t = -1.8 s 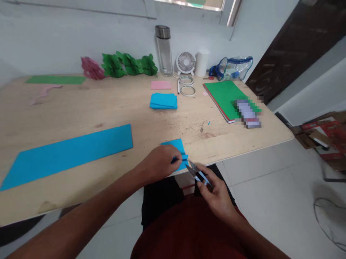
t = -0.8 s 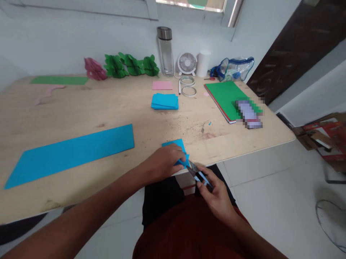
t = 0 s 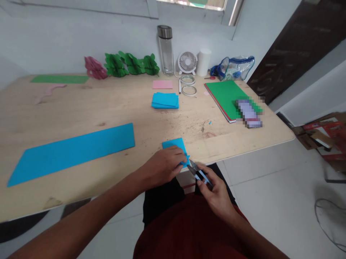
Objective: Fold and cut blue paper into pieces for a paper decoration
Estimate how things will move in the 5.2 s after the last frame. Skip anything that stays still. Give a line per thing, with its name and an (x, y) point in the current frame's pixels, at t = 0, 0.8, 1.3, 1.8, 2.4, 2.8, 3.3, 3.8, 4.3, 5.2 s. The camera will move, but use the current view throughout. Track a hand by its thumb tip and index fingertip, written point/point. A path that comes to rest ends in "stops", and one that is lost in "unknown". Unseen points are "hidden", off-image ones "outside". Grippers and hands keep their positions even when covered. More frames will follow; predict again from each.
folded blue paper bundle: (178, 151) (178, 151) (177, 151) (178, 153) (182, 158) (183, 158) (183, 160) (182, 160) (185, 166) (185, 168)
left hand: (181, 165)/(183, 168) (181, 166)/(182, 167) (181, 165)/(182, 167) (183, 159)/(188, 151) (186, 167)/(184, 146) (185, 167)/(184, 147) (185, 170)/(185, 149) (185, 172)/(185, 149) (186, 175)/(187, 153) (187, 177)/(188, 154)

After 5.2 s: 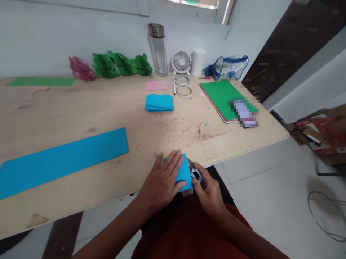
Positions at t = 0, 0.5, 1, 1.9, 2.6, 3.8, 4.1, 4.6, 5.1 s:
light blue thread snips: (196, 174) (197, 173) (198, 175) (215, 167) (203, 136) (204, 141) (204, 143) (204, 143) hidden
folded blue paper bundle: (183, 173) (184, 176) (184, 177) (184, 178) (170, 167) (168, 148) (165, 148) (165, 150) (170, 147)
left hand: (185, 181)/(184, 158) (183, 178)/(184, 157) (184, 182)/(186, 161) (186, 185)/(188, 161) (171, 174)/(175, 156) (161, 147)/(164, 147) (161, 146)/(169, 144) (166, 147)/(168, 143) (143, 151)/(143, 151)
right hand: (196, 181)/(194, 164) (195, 178)/(193, 163) (195, 180)/(193, 165) (215, 170)/(217, 156) (211, 140)/(203, 134) (186, 148)/(182, 136) (168, 157)/(166, 140) (171, 156)/(164, 146) (197, 138)/(197, 152)

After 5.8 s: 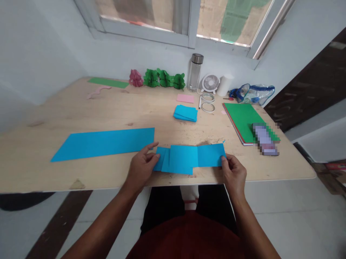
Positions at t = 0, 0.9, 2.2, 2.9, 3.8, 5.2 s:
folded blue paper bundle: (196, 156) (210, 156) (208, 155) (208, 156) (207, 156) (228, 156)
small blue paper rectangle: hidden (176, 161) (175, 169) (175, 150) hidden hidden
left hand: (162, 153)/(159, 144) (170, 160)/(166, 152) (167, 182)/(175, 181) (164, 160)/(168, 163) (211, 174)/(220, 166) (174, 159)/(172, 152)
right hand: (223, 157)/(220, 157) (233, 159)/(232, 159) (232, 157)/(231, 158) (226, 159)/(224, 158) (215, 162)/(209, 166) (249, 158)/(245, 164)

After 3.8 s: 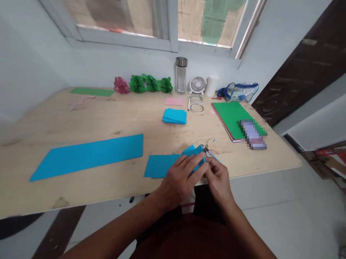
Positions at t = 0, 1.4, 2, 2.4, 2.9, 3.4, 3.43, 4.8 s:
folded blue paper bundle: (195, 157) (215, 154) (206, 158) (202, 159) (201, 161) (198, 167) (198, 167) (206, 160)
small blue paper rectangle: hidden hidden hidden (154, 168) (154, 168) (154, 168) (154, 168) (163, 164)
left hand: (198, 174)/(207, 166) (164, 164)/(162, 156) (160, 166)/(155, 161) (158, 156)/(157, 146) (196, 159)/(195, 149) (207, 194)/(200, 165) (205, 193)/(200, 165) (151, 165)/(149, 160)
right hand: (202, 162)/(198, 166) (234, 155)/(232, 161) (221, 159)/(219, 167) (217, 160)/(214, 168) (202, 168)/(198, 173) (205, 169)/(203, 179) (205, 169)/(202, 179) (222, 163)/(221, 169)

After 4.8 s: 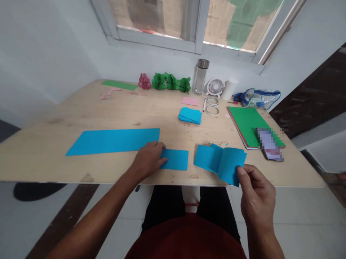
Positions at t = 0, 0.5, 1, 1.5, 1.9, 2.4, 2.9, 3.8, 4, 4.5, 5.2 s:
folded blue paper bundle: (221, 162) (222, 162) (220, 162) (218, 162) (217, 163) (216, 163) (215, 160) (195, 176) (189, 167) (189, 162) (188, 160)
small blue paper rectangle: (175, 160) (175, 160) (176, 159) (177, 151) (176, 150) (176, 150) hidden hidden hidden hidden hidden
left hand: (164, 159)/(163, 154) (165, 159)/(165, 154) (165, 155)/(166, 152) (167, 147)/(159, 158) (162, 147)/(161, 153) (170, 149)/(163, 154) (214, 156)/(210, 167) (207, 162)/(203, 159) (187, 159)/(189, 157) (183, 156)/(186, 157) (182, 154)/(186, 157)
right hand: (239, 168)/(236, 174) (238, 167)/(235, 173) (236, 168)/(232, 173) (235, 168)/(232, 173) (234, 169)/(230, 174) (232, 168)/(228, 175) (219, 167)/(216, 176) (218, 169)/(210, 166) (220, 165)/(213, 163) (208, 166)/(206, 159) (208, 164)/(204, 164)

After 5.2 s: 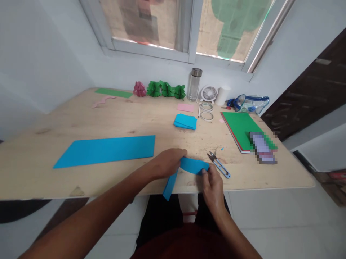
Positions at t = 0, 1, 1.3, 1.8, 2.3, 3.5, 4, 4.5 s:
folded blue paper bundle: (185, 167) (193, 172) (193, 173) (195, 169) (193, 167) (195, 172) (197, 165) (195, 172)
left hand: (178, 161)/(182, 164) (196, 166)/(199, 160) (197, 165)/(200, 161) (177, 172)/(173, 162) (188, 181)/(186, 169) (197, 161)/(200, 155) (196, 158)/(198, 157) (196, 159)/(199, 160)
right hand: (204, 170)/(201, 169) (200, 170)/(200, 170) (201, 170)/(202, 169) (208, 167)/(208, 164) (206, 163)/(206, 160) (202, 164)/(199, 161) stops

